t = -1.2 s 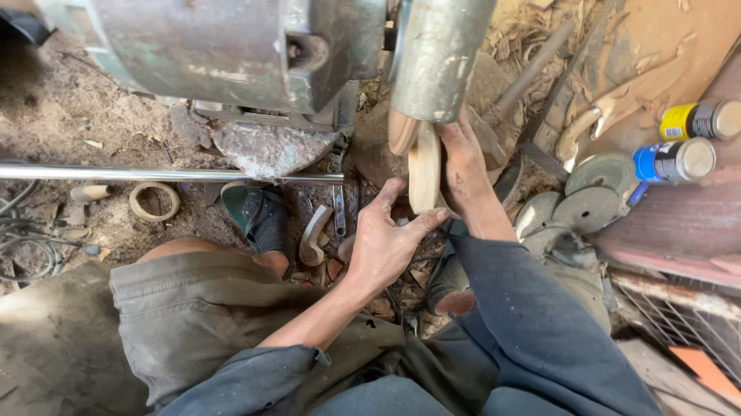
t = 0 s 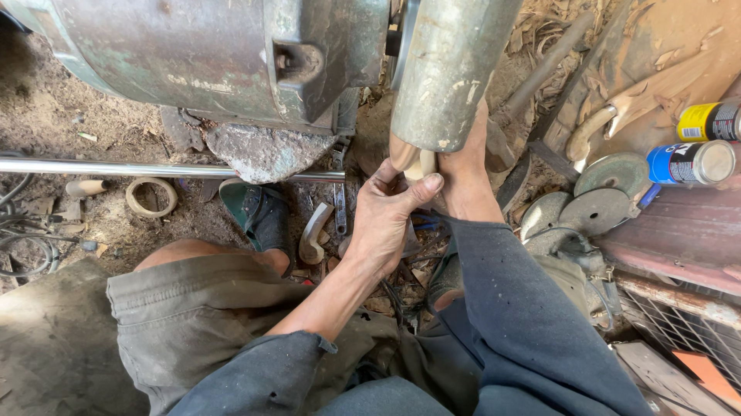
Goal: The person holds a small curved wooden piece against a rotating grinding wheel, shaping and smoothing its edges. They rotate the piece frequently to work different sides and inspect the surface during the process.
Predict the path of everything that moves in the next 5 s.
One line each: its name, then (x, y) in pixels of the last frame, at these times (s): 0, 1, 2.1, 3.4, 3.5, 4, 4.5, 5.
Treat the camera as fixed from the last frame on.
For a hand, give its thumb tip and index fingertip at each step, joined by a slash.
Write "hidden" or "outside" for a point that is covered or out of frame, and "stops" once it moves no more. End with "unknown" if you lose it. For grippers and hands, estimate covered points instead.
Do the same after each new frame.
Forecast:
curved pale wooden handle piece: (421, 164) (425, 166) (442, 185) (427, 181) (425, 184) (415, 190) (422, 193) (429, 189)
left hand: (434, 183)/(423, 155) (436, 184)/(424, 155) (433, 193)/(416, 159) (442, 217)/(432, 214) (441, 221)/(428, 219) (423, 227)/(417, 242) (412, 241)/(403, 246) (368, 204)/(372, 164)
right hand: (452, 83)/(437, 76) (471, 82)/(454, 71) (479, 183)/(457, 160) (448, 158)/(447, 147) (448, 158)/(446, 147) (442, 155)/(444, 156) (464, 162)/(466, 138) (448, 198)/(454, 155)

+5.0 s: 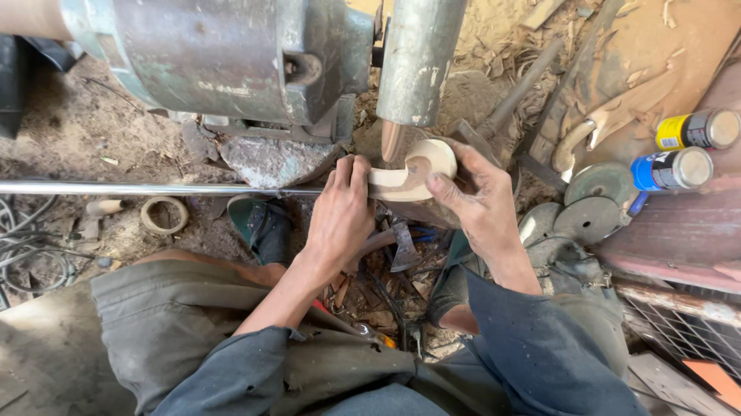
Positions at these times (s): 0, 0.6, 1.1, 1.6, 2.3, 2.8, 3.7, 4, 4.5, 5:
curved pale wooden handle piece: (415, 179) (410, 170) (409, 169) (416, 170) (417, 179) (422, 176) (441, 233) (436, 237) (423, 204) (413, 186)
left hand: (360, 198)/(362, 159) (374, 182)/(364, 146) (398, 184)/(384, 148) (432, 196)/(419, 164) (441, 229)/(441, 224) (432, 214)/(403, 187) (421, 221)/(416, 201) (425, 223)/(427, 206) (449, 237)/(449, 220) (434, 209)/(434, 197)
right hand: (430, 182)/(435, 146) (423, 182)/(424, 137) (429, 169)/(418, 142) (433, 156)/(420, 139) (422, 140)/(415, 130) (455, 121)/(430, 123) (457, 252)/(452, 224) (450, 223)/(443, 201) (436, 174)/(428, 155) (424, 139)/(419, 131)

